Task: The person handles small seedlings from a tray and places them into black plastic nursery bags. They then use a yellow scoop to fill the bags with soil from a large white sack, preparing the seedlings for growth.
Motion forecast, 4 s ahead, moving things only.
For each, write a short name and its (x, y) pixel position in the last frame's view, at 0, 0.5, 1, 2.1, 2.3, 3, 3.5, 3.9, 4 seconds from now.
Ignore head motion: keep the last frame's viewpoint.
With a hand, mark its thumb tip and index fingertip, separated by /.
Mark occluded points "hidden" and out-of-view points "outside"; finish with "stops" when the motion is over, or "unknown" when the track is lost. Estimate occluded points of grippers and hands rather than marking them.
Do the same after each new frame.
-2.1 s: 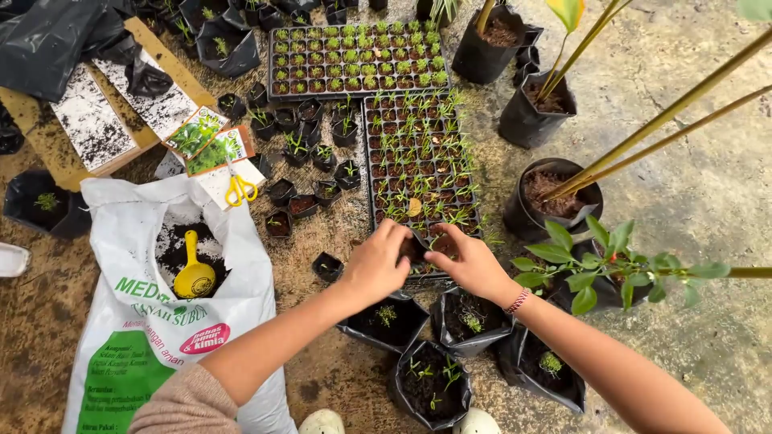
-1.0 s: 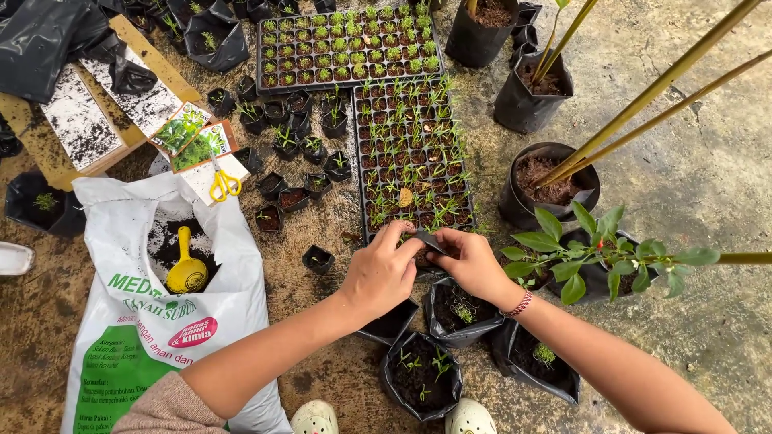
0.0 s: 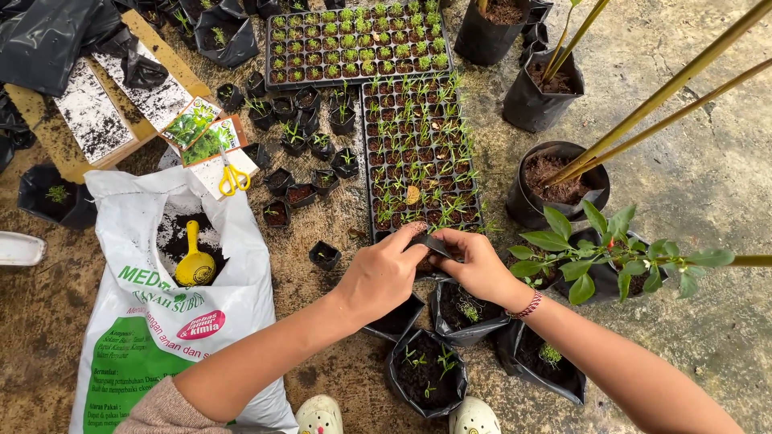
small black plastic nursery bag: (427, 252) (426, 255) (418, 251) (343, 232) (300, 243) (298, 235) stops
left hand: (410, 256)/(424, 253) (402, 264)/(423, 252) (385, 258)/(411, 251) (332, 239)/(339, 228) (292, 248)/(291, 244) (370, 211)/(375, 201) (415, 211)/(420, 202) (421, 206)/(419, 201) (421, 207)/(419, 201)
right hand: (429, 258)/(422, 253) (434, 265)/(418, 252) (423, 261)/(407, 246) (441, 241)/(438, 238) (462, 247)/(462, 252) (471, 221)/(469, 223) (465, 187)/(460, 185) (441, 187)/(436, 181) (438, 186)/(434, 182)

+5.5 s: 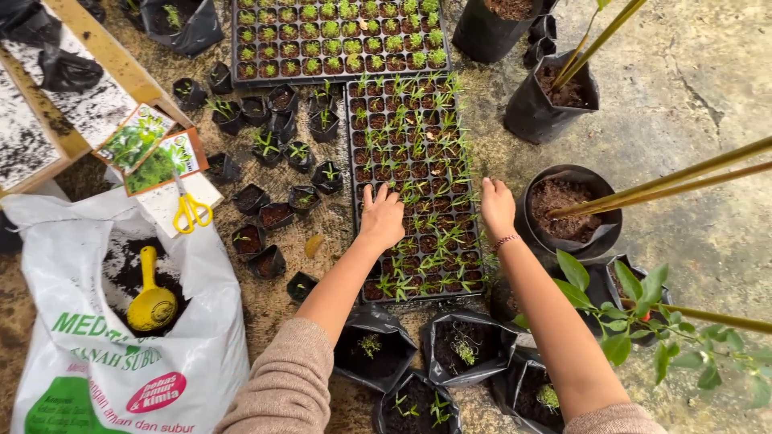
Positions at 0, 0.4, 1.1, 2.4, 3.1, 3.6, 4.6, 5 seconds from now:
left hand: (394, 221)/(400, 210) (394, 221)/(400, 206) (358, 189)/(362, 185) (403, 184)/(399, 194) (387, 174)/(382, 178) (368, 133)/(367, 129) (375, 137)/(385, 137) (420, 146)/(429, 150)
right hand: (480, 177)/(486, 183) (481, 181)/(484, 181) (486, 187)/(483, 187) (485, 208)/(482, 206) (500, 217)/(498, 214) (477, 186)/(475, 182) (474, 183)/(475, 172) (479, 177)/(481, 174)

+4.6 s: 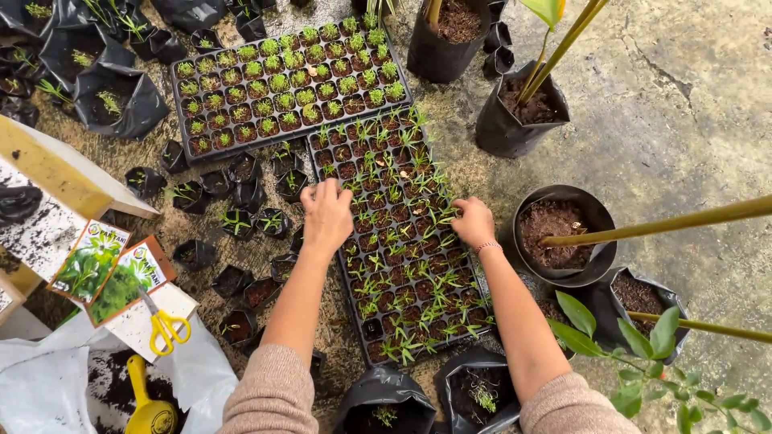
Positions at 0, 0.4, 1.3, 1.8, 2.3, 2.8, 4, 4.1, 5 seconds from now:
left hand: (338, 205)/(349, 202) (387, 204)/(397, 206) (408, 233)/(410, 226) (387, 206)/(394, 205) (310, 255)/(307, 263) (333, 247)/(323, 257) (289, 343)/(294, 337) (289, 352)/(290, 343) (292, 314)/(276, 288)
right hand: (453, 221)/(452, 208) (457, 214)/(458, 210) (457, 224)/(457, 216) (458, 227)/(456, 218) (464, 236)/(462, 227) (466, 258)/(461, 251) (336, 362)/(332, 355) (325, 375)/(321, 366) (364, 388)/(360, 378)

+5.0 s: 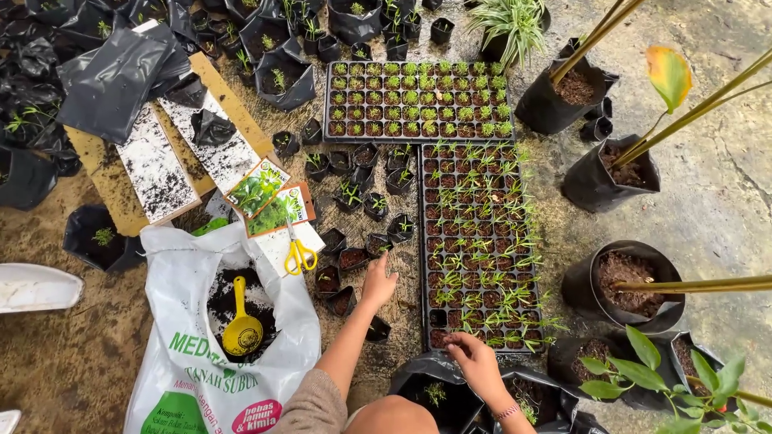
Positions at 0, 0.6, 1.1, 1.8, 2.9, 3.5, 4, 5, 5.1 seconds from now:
left hand: (396, 273)/(385, 249) (382, 280)/(379, 267) (425, 298)/(425, 297) (423, 289)/(429, 259) (422, 282)/(424, 255) (422, 285)/(426, 258) (420, 284)/(425, 262) (421, 291)/(425, 266) (421, 294)/(422, 274)
right hand: (450, 346)/(445, 339) (453, 349)/(448, 343) (451, 341)/(444, 338) (502, 236)/(500, 223) (488, 206)/(486, 205) (542, 218)/(547, 203) (526, 214)/(527, 203) (474, 253)/(471, 240) (470, 254)/(467, 242)

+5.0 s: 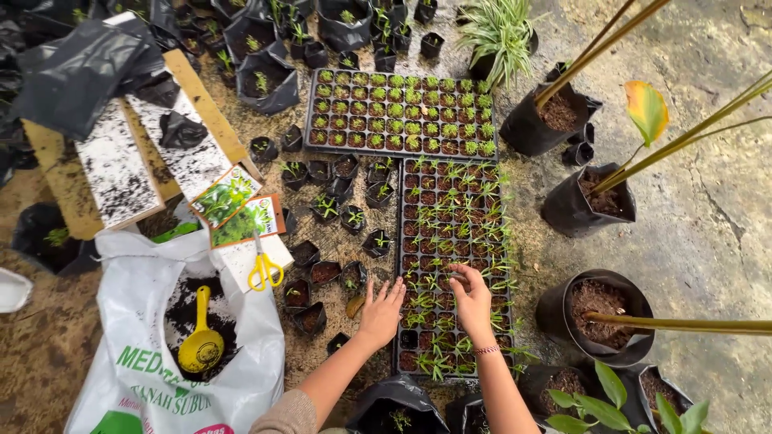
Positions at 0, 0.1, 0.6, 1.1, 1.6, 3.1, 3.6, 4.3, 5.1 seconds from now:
left hand: (399, 313)/(404, 287) (398, 318)/(400, 295) (361, 323)/(365, 320) (347, 308)/(347, 330) (345, 329)/(334, 308) (516, 389)/(469, 332) unknown
right hand: (454, 279)/(452, 265) (450, 280)/(448, 267) (445, 294)/(442, 286) (436, 315)/(440, 292) (396, 317)/(403, 289) (498, 282)/(493, 253) outside unknown

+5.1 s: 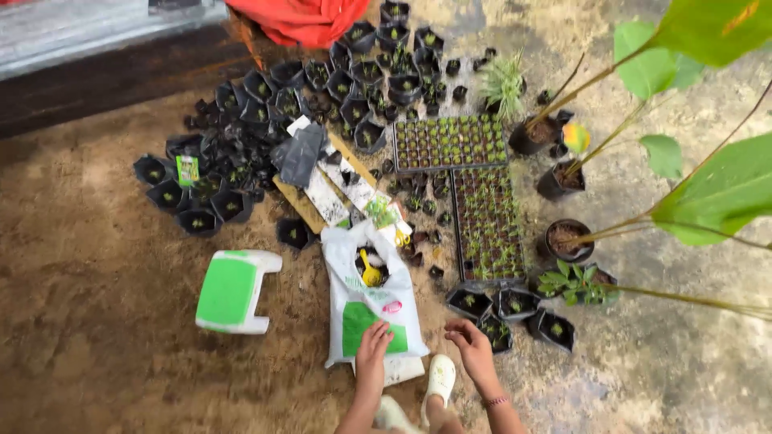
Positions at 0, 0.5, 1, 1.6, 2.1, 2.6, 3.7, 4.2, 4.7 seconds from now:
left hand: (385, 334)/(383, 322) (322, 282)/(321, 272) (184, 259)/(195, 252) (162, 243)/(175, 236) (193, 195)/(203, 193) (200, 137)/(209, 137) (289, 170)/(292, 170) (302, 170)/(302, 171) (298, 173)/(299, 172)
right hand: (452, 333)/(446, 328) (376, 293)/(374, 286) (264, 268)/(261, 260) (259, 256)/(259, 249) (267, 215)/(267, 210) (280, 188)/(283, 184) (305, 190)/(306, 188) (312, 190)/(319, 188) (311, 196)/(318, 191)

